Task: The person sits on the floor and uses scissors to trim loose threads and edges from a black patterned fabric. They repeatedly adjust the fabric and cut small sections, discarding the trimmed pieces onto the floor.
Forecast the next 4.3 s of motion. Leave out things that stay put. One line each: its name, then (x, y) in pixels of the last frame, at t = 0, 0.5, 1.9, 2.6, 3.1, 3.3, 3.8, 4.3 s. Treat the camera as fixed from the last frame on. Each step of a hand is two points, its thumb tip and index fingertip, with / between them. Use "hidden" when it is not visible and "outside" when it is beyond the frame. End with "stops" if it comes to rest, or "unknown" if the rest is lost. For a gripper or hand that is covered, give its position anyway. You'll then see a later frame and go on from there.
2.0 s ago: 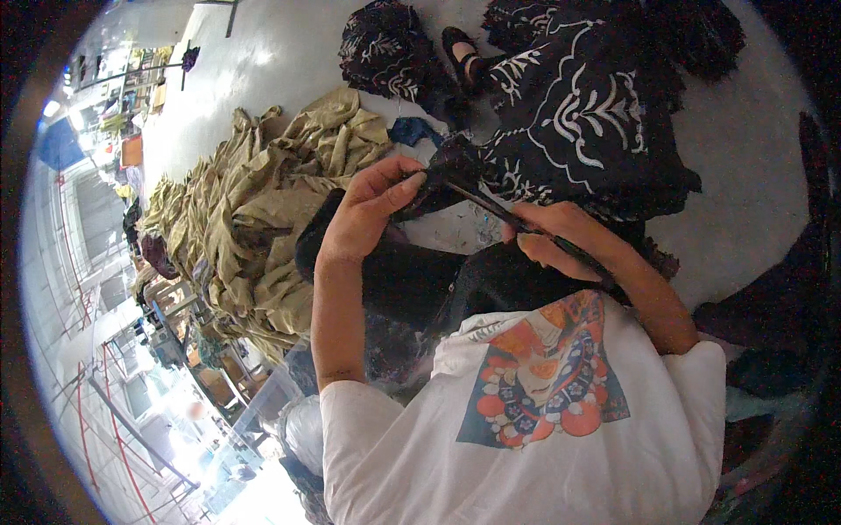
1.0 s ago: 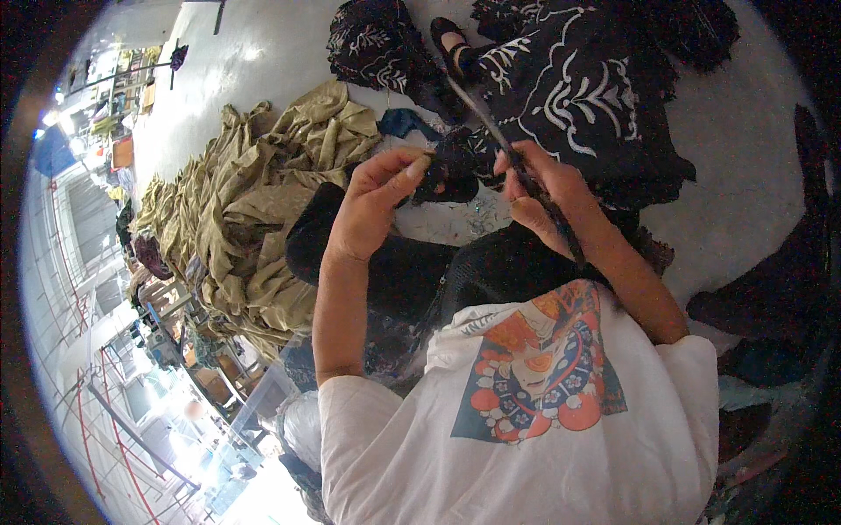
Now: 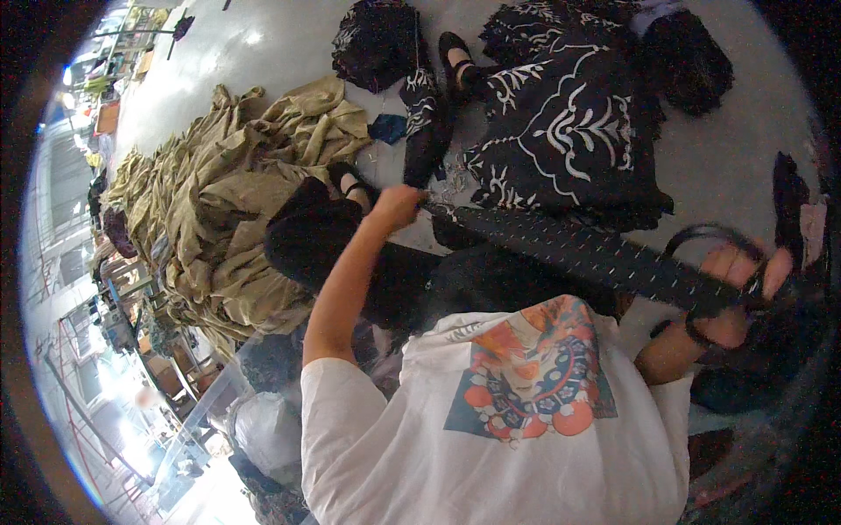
large black scissors: (736, 282) hidden hidden (726, 203) (482, 158) (500, 152) (541, 146) (558, 140)
black fabric with white embroidery: (552, 243) outside (536, 38) (460, 190) (459, 182) (466, 177) (490, 178) (510, 171)
left hand: (407, 209)/(420, 201) (226, 107)/(225, 87) (240, 104)/(247, 115) (443, 208)/(443, 192) (439, 196)/(438, 191) (450, 195)/(448, 191) (464, 186)/(460, 185) (488, 195)/(486, 187)

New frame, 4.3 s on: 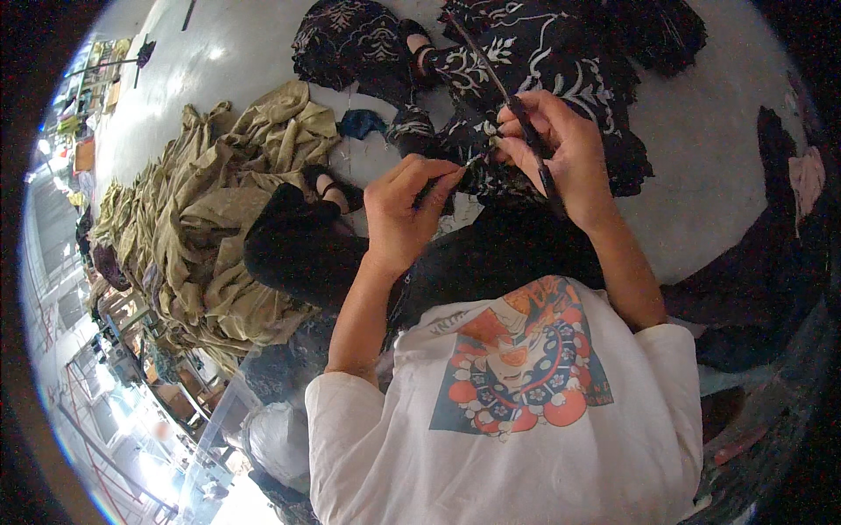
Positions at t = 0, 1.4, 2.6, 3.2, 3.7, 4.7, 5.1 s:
large black scissors: (516, 112) (536, 188) (487, 151) (511, 130) (503, 185) (480, 192) (463, 149)
black fabric with white embroidery: (470, 151) (505, 141) (478, 162) (478, 165) (429, 170) (435, 164) (455, 169)
left hand: (451, 179)/(448, 170) (492, 172)/(495, 181) (459, 171)/(464, 168) (470, 197)/(470, 177) (403, 181)/(406, 172) (416, 186)/(421, 174) (442, 189)/(447, 169)
right hand: (505, 138)/(508, 111) (534, 204)/(522, 195) (494, 174)/(489, 143) (506, 160)/(501, 127) (487, 215)/(486, 186) (461, 225)/(479, 173) (456, 200)/(465, 140)

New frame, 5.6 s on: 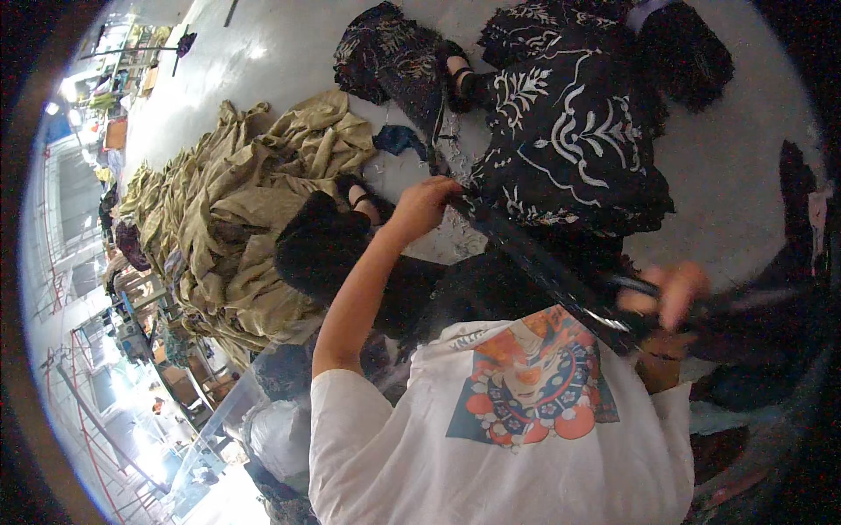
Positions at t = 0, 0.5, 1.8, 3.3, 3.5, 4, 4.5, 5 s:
large black scissors: (664, 299) (766, 79) (546, 190) (572, 247) (573, 247) (561, 227) (514, 159) (523, 145)
black fabric with white embroidery: (526, 249) (532, 143) (495, 195) (524, 186) (524, 185) (525, 198) (509, 182) (512, 191)
left hand: (438, 205)/(457, 191) (295, 161)/(295, 168) (443, 212)/(451, 196) (488, 178)/(495, 172) (490, 182)/(497, 174) (501, 192)/(509, 191) (464, 174)/(479, 189) (469, 174)/(483, 198)
right hand: (624, 353)/(632, 334) (738, 65)/(746, 50) (543, 227)/(554, 183) (558, 285)/(573, 255) (559, 284)/(574, 254) (543, 260)/(569, 216) (502, 192)/(507, 145) (507, 180)/(515, 151)

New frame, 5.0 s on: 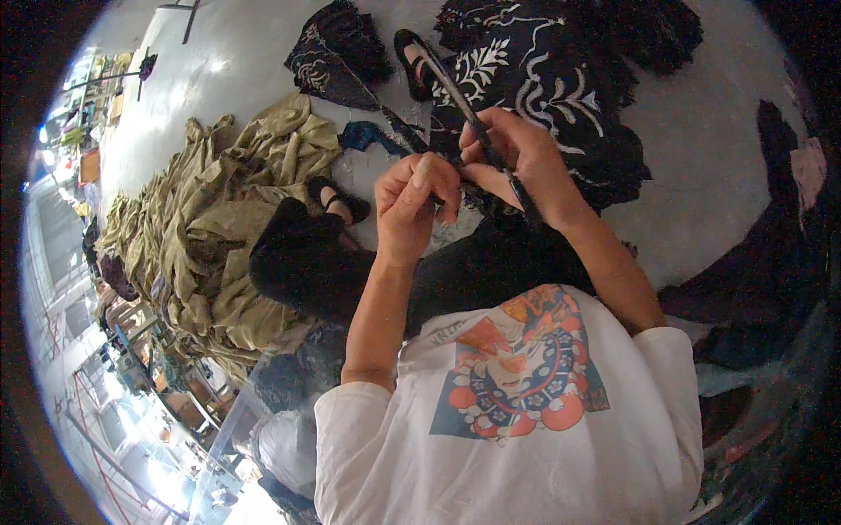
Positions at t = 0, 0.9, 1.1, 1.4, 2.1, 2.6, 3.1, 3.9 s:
large black scissors: (478, 129) (557, 144) (542, 219) (526, 210) (509, 189) (503, 188) (528, 144) (520, 136)
black fabric with white embroidery: (470, 177) (493, 163) (492, 152) (482, 146) (498, 152) (486, 158) (481, 170) (475, 175)
left hand: (423, 166)/(441, 189) (445, 162)/(459, 177) (435, 155)/(453, 172) (419, 153)/(443, 171) (458, 173)/(474, 195) (459, 177)/(472, 179) (465, 196)/(458, 159) (443, 197)/(444, 188)
right hand: (466, 166)/(470, 135) (535, 170)/(531, 144) (565, 249)/(538, 231) (548, 236)/(520, 223) (509, 195)/(499, 207) (497, 193)/(487, 154) (505, 178)/(508, 133) (508, 175)/(505, 137)

